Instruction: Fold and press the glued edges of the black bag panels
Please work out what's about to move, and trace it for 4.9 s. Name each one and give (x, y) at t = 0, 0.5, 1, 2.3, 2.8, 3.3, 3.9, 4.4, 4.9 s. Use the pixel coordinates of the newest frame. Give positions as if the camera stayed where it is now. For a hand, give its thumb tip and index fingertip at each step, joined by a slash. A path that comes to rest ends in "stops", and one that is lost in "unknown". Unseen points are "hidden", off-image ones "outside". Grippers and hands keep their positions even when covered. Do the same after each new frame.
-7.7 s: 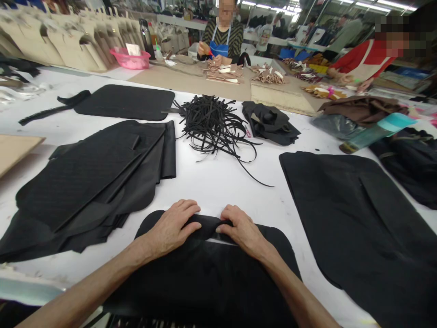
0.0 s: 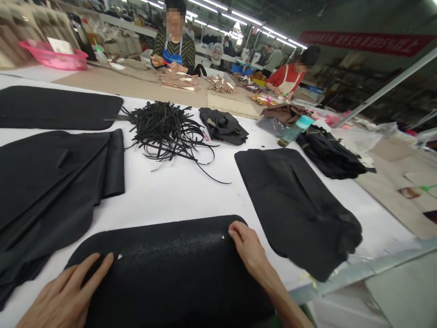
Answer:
black rounded bag panel: (174, 278) (173, 268) (173, 258) (172, 285) stops
thin black strip: (208, 176) (208, 176) (191, 196) (173, 256) (174, 252) stops
right hand: (234, 230)/(232, 238) (236, 208)/(232, 212) (207, 206)/(206, 212) (228, 242)/(231, 254) (225, 242)/(230, 254) (225, 243)/(229, 253) (224, 242)/(228, 253) (226, 240)/(230, 252) (228, 239)/(232, 252)

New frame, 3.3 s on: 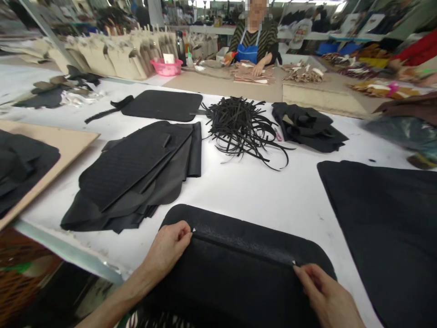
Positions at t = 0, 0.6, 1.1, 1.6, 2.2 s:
thin black strip: (242, 251) (241, 249) (244, 250) (241, 250) (252, 255)
left hand: (190, 233)/(189, 242) (189, 232)/(187, 241) (190, 242)/(198, 238) (176, 258)/(196, 244) (194, 256)/(212, 244)
right hand: (295, 269)/(297, 282) (294, 268)/(297, 282) (300, 268)/(303, 284) (301, 267)/(307, 286) (305, 275)/(296, 266)

